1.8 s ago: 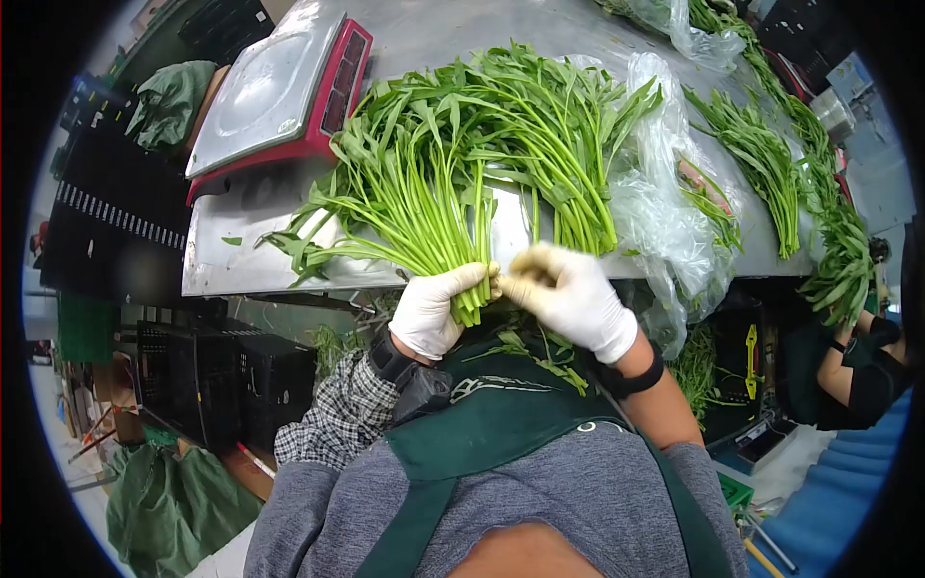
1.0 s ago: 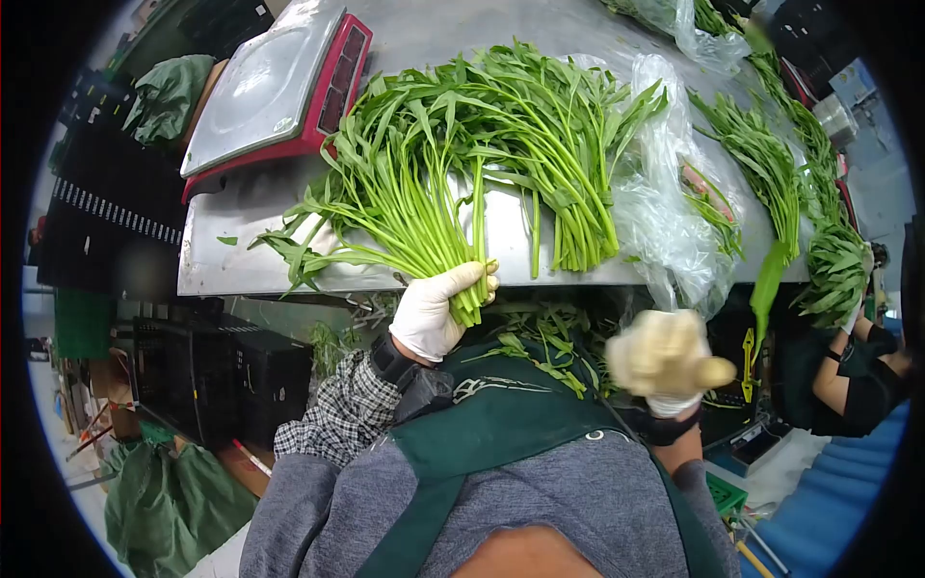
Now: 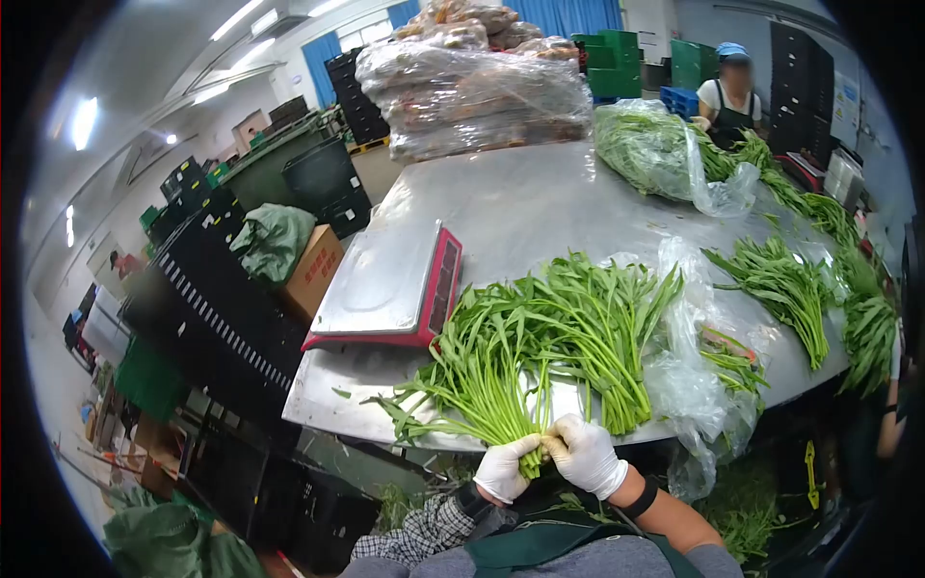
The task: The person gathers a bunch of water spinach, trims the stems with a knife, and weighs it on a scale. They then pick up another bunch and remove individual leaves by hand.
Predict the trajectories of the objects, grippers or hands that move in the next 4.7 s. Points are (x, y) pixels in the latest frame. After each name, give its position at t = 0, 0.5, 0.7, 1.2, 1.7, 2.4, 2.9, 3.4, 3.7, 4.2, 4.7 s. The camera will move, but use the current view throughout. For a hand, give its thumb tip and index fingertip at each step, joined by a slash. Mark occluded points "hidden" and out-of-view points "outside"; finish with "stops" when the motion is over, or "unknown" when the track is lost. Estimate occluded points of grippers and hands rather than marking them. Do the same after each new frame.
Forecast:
large bunch of water spinach: (484, 380) (475, 384) (474, 387) (486, 386) (476, 391) (497, 383) (500, 377) (505, 381) (499, 383) stops
left hand: (535, 438)/(543, 435) (527, 435)/(537, 431) (525, 438)/(536, 432) (518, 433)/(532, 431) (521, 436)/(533, 432) (521, 431)/(535, 430) (537, 435)/(543, 421) (546, 438)/(558, 427) (539, 430)/(549, 419) (541, 433)/(552, 420) (540, 431)/(558, 419)
right hand: (547, 439)/(556, 438) (554, 411)/(541, 413) (540, 404)/(523, 399) (549, 394)/(541, 396) (537, 387)/(518, 388) (558, 405)/(547, 406) (542, 424)/(540, 415) (560, 427)/(556, 422) (604, 475)/(604, 476) (560, 452)/(562, 448) (569, 442)/(565, 444)

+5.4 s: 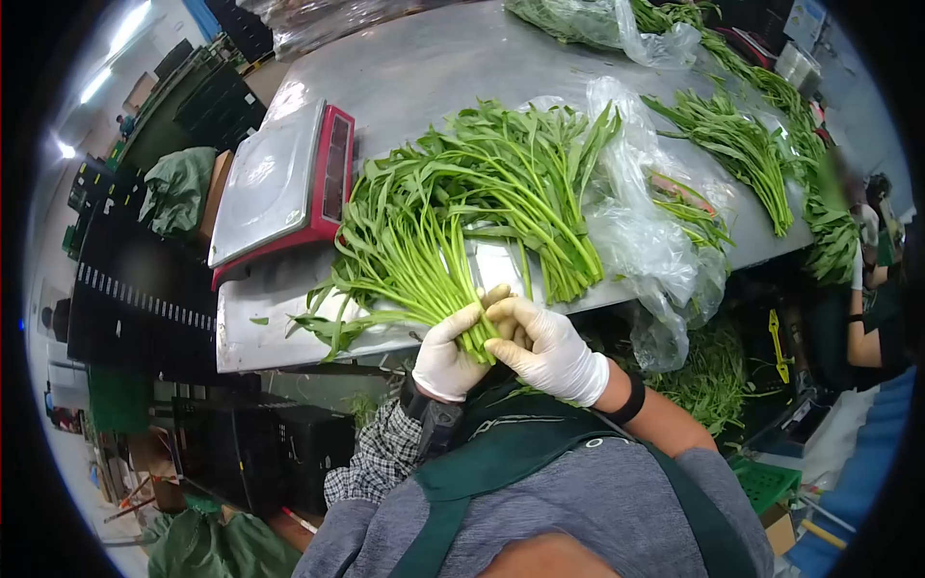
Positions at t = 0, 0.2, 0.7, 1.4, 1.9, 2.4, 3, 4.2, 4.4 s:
left hand: (472, 308)/(492, 288) (474, 316)/(490, 291) (464, 312)/(479, 289) (490, 318)/(492, 294) (477, 308)/(484, 294) (467, 311)/(480, 293) (471, 312)/(482, 294) (485, 304)/(491, 287) (485, 301)/(491, 285)
right hand: (495, 344)/(498, 321) (495, 334)/(497, 317) (576, 265)/(580, 258) (487, 299)/(494, 293) (513, 313)/(516, 314) (585, 280)/(590, 270) (547, 297)/(551, 290) (511, 313)/(511, 311) (507, 315)/(512, 310)

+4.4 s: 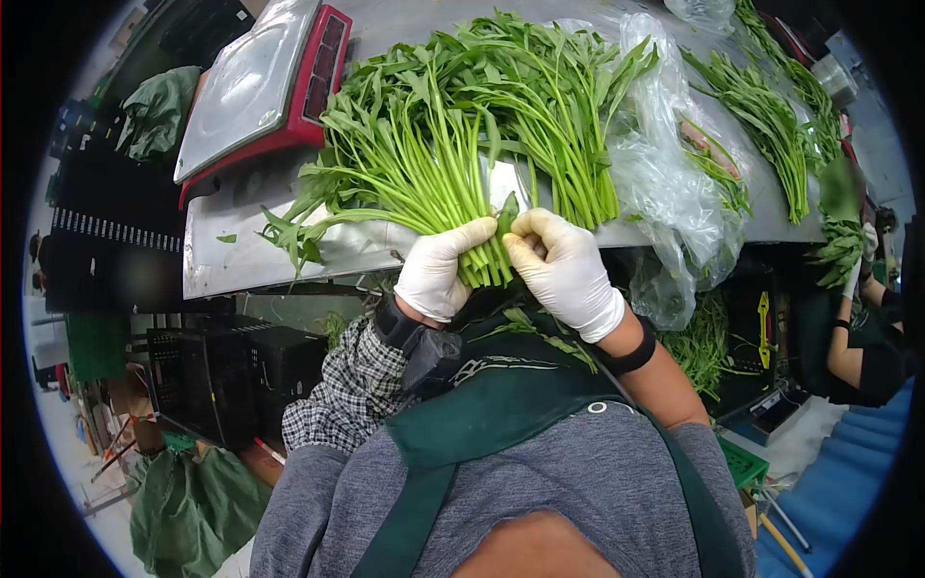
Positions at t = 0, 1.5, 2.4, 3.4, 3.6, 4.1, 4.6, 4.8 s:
right hand: (511, 241)/(517, 237) (580, 260)/(586, 257) (546, 234)/(551, 234) (514, 229)/(522, 220) (521, 249)/(534, 243) (557, 234)/(572, 231) (541, 224)/(557, 222) (538, 218)/(553, 220)

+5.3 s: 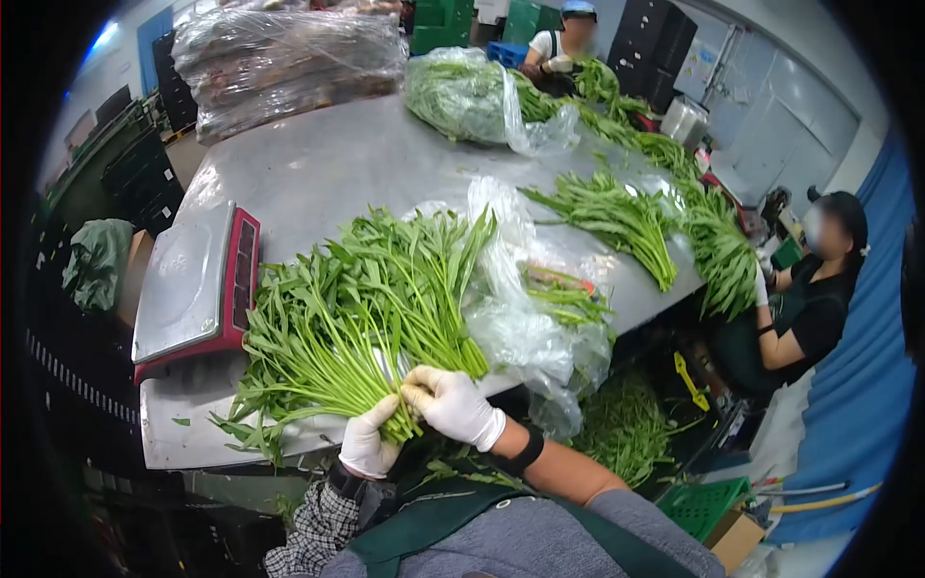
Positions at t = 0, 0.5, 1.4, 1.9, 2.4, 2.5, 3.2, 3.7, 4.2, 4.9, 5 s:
large bunch of water spinach: (321, 361) (323, 352) (318, 357) (311, 353) (308, 360) (311, 360) (211, 239) (351, 194) (632, 280) (645, 278) (653, 281)
left hand: (392, 400)/(399, 383) (394, 401)/(400, 379) (388, 407)/(398, 393) (375, 403)/(381, 381) (371, 400)/(383, 376) (373, 401)/(386, 377) (366, 366)/(364, 338) (441, 319)/(445, 296) (498, 293)/(490, 283) (544, 316)/(547, 288) (549, 324)/(553, 288)
right hand: (407, 390)/(406, 392) (402, 388)/(405, 385) (404, 403)/(411, 402) (482, 382)/(485, 383) (369, 432)/(364, 377) (371, 432)/(363, 379) (403, 381)/(408, 336) (420, 380)/(454, 277) (505, 299)/(478, 263) (580, 301)/(556, 274) (585, 303)/(562, 278)

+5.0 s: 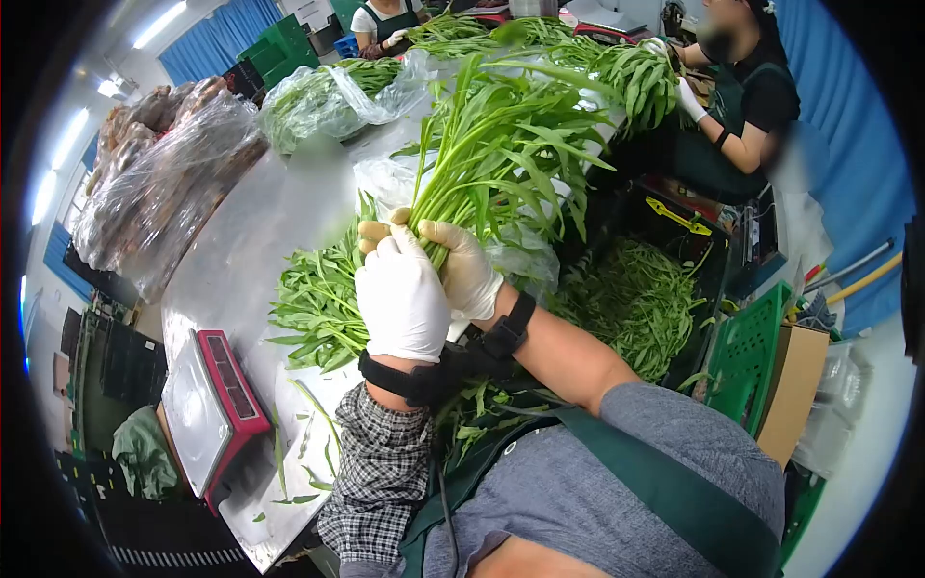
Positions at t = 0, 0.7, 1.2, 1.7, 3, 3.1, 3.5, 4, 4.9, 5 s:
large bunch of water spinach: (491, 156) (602, 100) (649, 110) (700, 151) (501, 118) stops
left hand: (419, 263)/(400, 230) (448, 332)/(427, 285) (444, 335)/(430, 298) (403, 331)/(387, 296) (363, 360)/(350, 334) (362, 359)/(349, 333) (359, 379)/(349, 358) (362, 401)/(356, 385) (366, 373)/(363, 360) (365, 375)/(362, 364)
right hand: (430, 224)/(398, 218) (551, 145)/(540, 139) (587, 158)/(582, 152) (660, 131)/(656, 130) (532, 133)/(535, 128) (535, 149)/(536, 149) (610, 178)/(611, 176) (548, 118)/(545, 120) (533, 108)/(535, 105) (530, 96)/(530, 97)

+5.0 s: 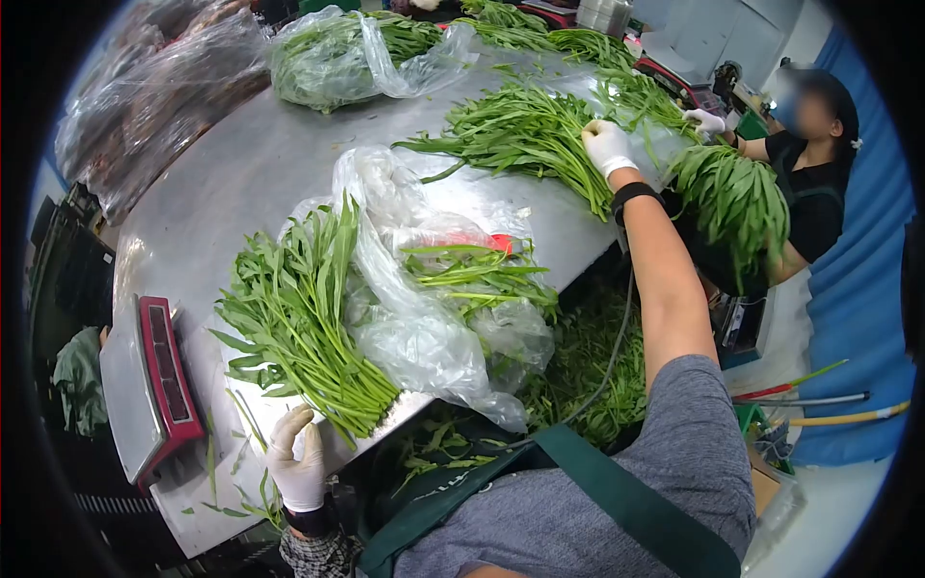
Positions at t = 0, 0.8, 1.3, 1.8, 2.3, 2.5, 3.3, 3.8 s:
small bunch of water spinach stalks: (257, 441) (257, 441) (257, 441) (257, 441) (210, 395) (263, 411) (249, 441) (261, 435)
left hand: (312, 430)/(309, 418) (284, 449)/(292, 440) (353, 496)/(367, 495) (348, 528)/(359, 527) (291, 504)/(301, 495) (293, 495)/(309, 485) (287, 464)/(300, 448) (291, 469)/(307, 466)
right hand: (585, 132)/(583, 132) (415, 374)/(409, 365) (335, 432)/(339, 420) (246, 453)/(245, 450) (249, 465)/(254, 461) (285, 479)/(290, 476) (316, 457)/(320, 445) (304, 471)/(286, 463)

